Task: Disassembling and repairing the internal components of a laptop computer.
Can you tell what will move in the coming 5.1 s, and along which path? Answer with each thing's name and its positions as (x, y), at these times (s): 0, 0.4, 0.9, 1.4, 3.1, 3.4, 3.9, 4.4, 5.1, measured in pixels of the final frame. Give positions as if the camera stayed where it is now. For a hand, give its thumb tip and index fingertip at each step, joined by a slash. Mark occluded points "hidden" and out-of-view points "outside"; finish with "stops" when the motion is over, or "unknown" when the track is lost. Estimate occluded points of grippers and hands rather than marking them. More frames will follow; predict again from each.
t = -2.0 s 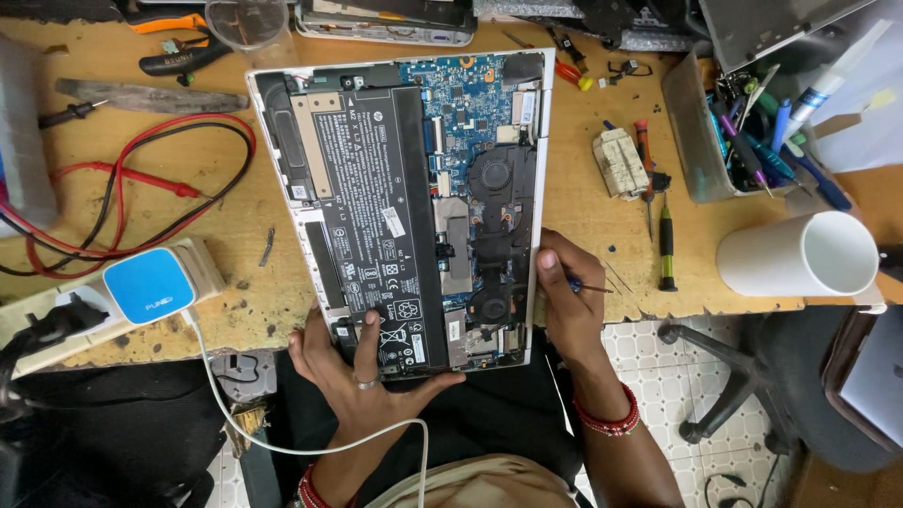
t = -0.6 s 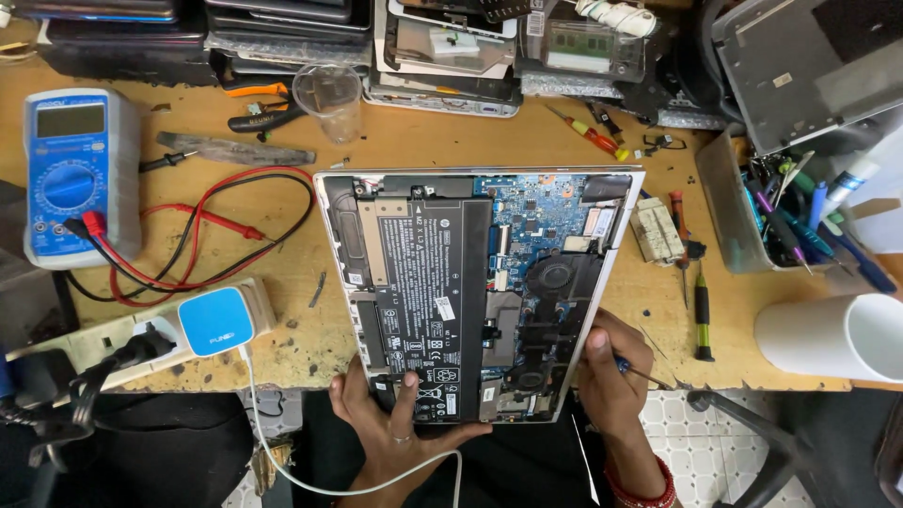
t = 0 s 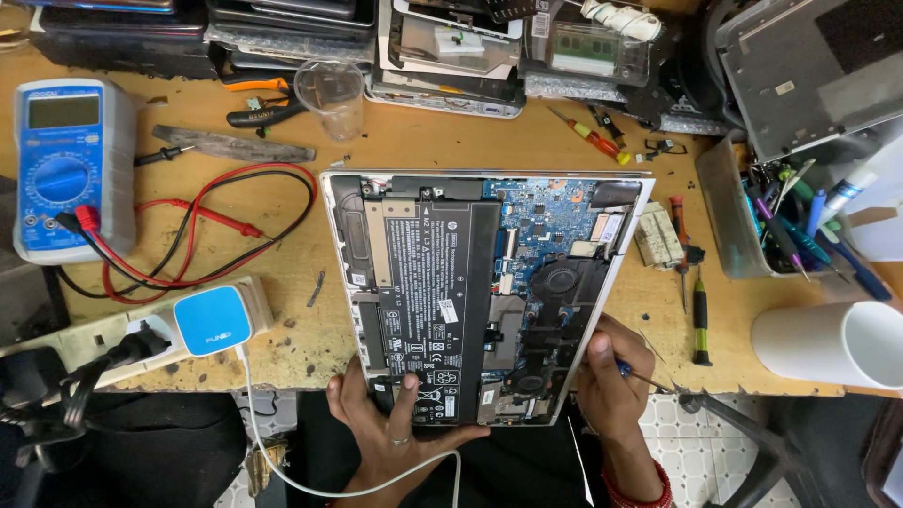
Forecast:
open silver laptop: (480, 292) (479, 294) (472, 291) (473, 292) (464, 286) (474, 298) (463, 281) (469, 288) (470, 292)
blue-handled screwdriver: (631, 371) (631, 371) (631, 369) (632, 370) hidden hidden hidden hidden (556, 356)

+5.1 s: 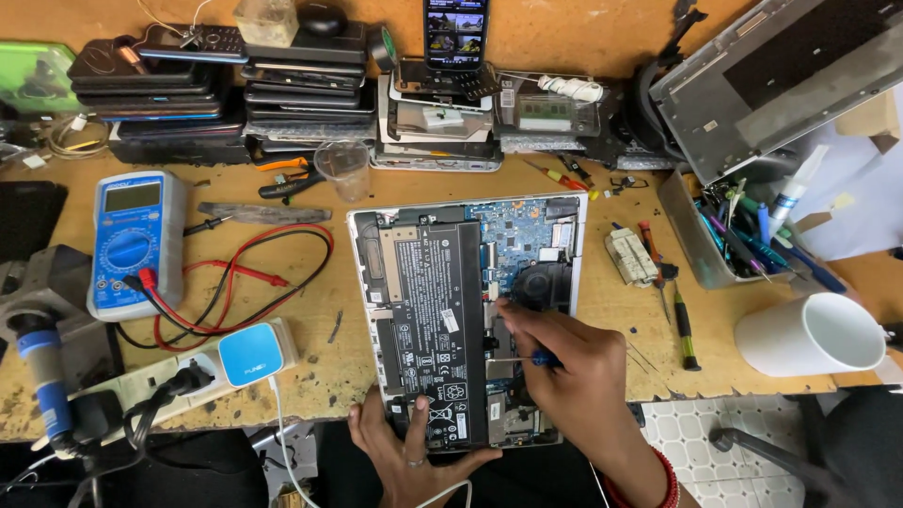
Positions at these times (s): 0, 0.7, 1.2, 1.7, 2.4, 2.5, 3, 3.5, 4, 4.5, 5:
blue-handled screwdriver: (533, 358) (533, 351) (556, 366) (578, 320) (572, 324) (562, 331) (553, 342) (550, 349) (556, 337) (556, 335) (562, 327)
right hand: (515, 328)/(507, 305) (518, 328)/(513, 302) (501, 361)/(518, 300) (580, 340)/(594, 313) (549, 312)/(565, 308) (535, 315)/(550, 313) (516, 322)/(538, 321) (503, 332)/(526, 325) (518, 328)/(534, 320) (525, 325)/(538, 321) (527, 317)/(538, 311)

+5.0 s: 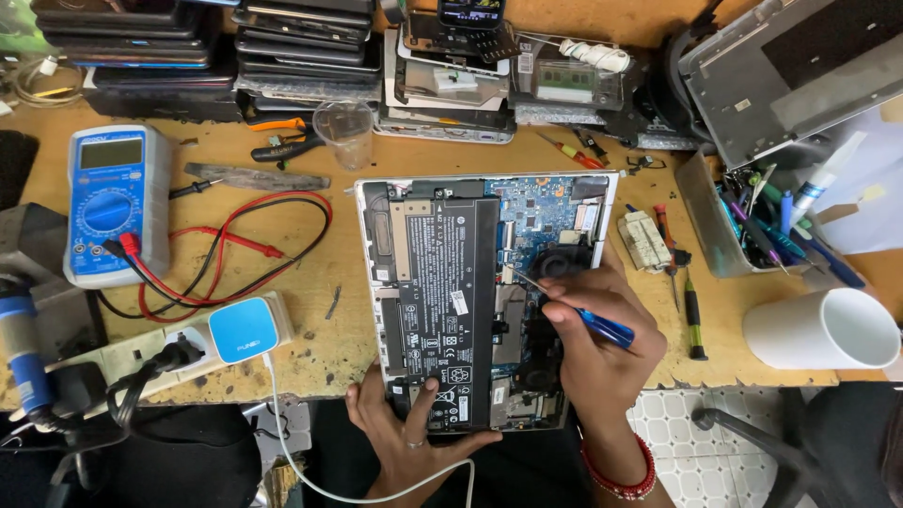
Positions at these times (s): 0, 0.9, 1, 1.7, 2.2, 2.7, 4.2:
right hand: (544, 302)/(556, 295) (545, 297)/(554, 296) (545, 298)/(552, 299) (551, 298)/(554, 298) (539, 300)/(547, 301) (531, 300)/(537, 298) (577, 290)/(575, 290)

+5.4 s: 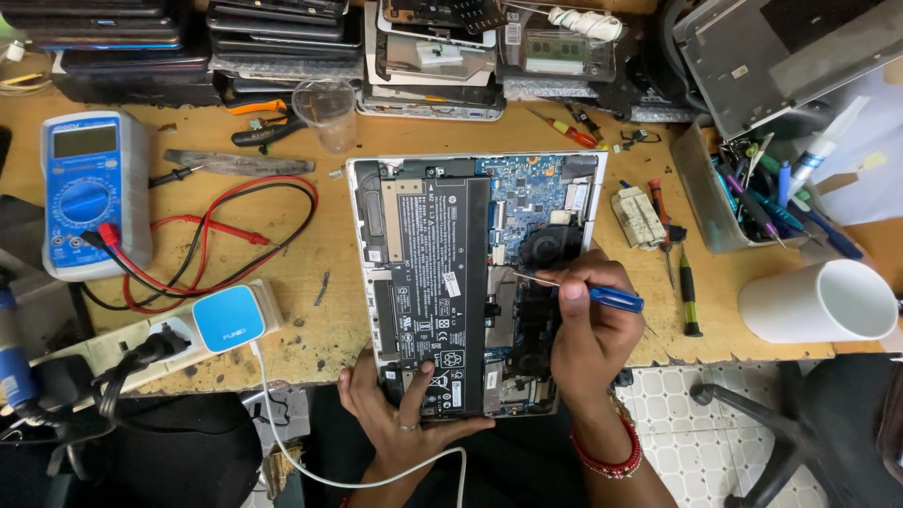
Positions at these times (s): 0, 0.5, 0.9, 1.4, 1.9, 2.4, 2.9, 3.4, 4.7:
blue-handled screwdriver: (587, 291) (579, 287) (583, 286) (583, 283) (577, 276) (575, 267) (576, 281) (599, 287) (597, 293)
right hand: (569, 278)/(564, 284) (557, 274)/(555, 281) (566, 274)/(563, 279) (568, 268)/(564, 274) (558, 263)/(557, 270) (554, 257)/(556, 271) (563, 275)/(557, 284) (588, 274)/(581, 275) (588, 286)/(581, 280)

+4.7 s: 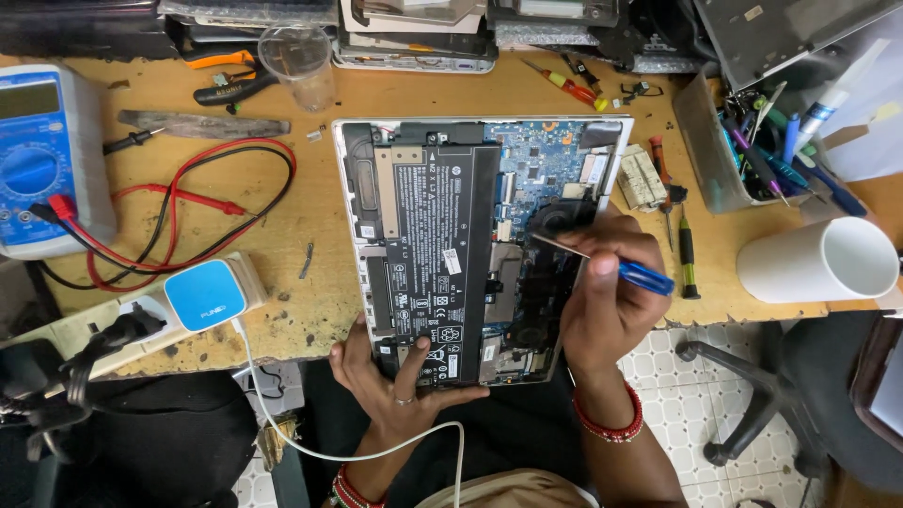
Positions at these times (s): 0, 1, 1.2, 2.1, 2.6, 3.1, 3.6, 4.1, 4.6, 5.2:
blue-handled screwdriver: (612, 265) (539, 286) (532, 296) (518, 318) (546, 321) (523, 327) (528, 340) (530, 333) (529, 312) (531, 335)
right hand: (604, 257)/(593, 250) (516, 260)/(526, 253) (516, 258)/(527, 252) (503, 264)/(511, 257) (523, 266)/(533, 251) (511, 267)/(519, 261) (507, 271)/(517, 260) (507, 266)/(520, 256) (508, 254)/(526, 235) (506, 270)/(514, 260)

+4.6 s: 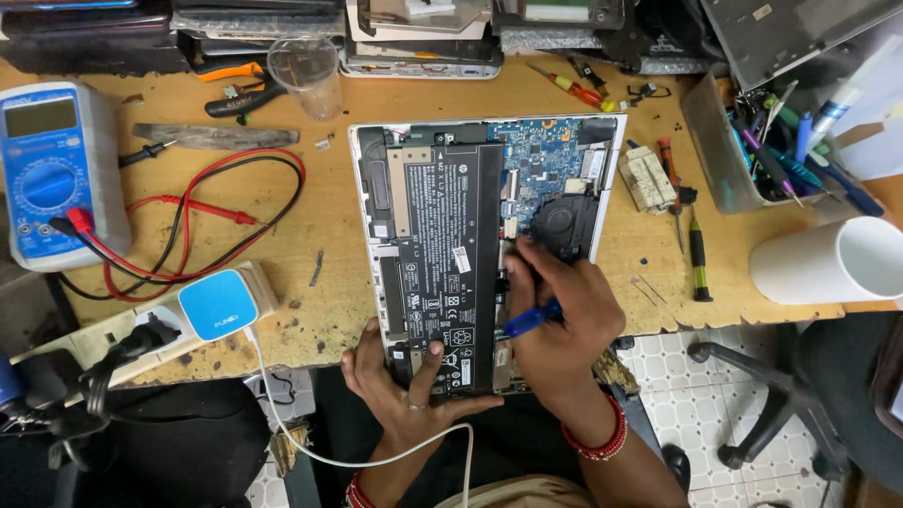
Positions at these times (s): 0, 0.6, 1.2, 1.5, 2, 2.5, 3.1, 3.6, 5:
blue-handled screwdriver: (533, 317) (536, 340) (541, 352) (551, 352) (570, 348) (563, 358) (542, 328) (524, 334) (665, 368)
grey metal shield plate: (505, 274) (507, 282) (506, 292) (508, 293) (514, 294) (517, 293) (514, 280) stops
right hand: (511, 259)/(528, 240) (510, 276)/(517, 266) (508, 288)/(512, 282) (515, 290)/(523, 284) (532, 291)/(534, 288) (532, 301)/(537, 300) (521, 273)/(525, 251) (501, 281)/(504, 256) (633, 324)/(640, 315)

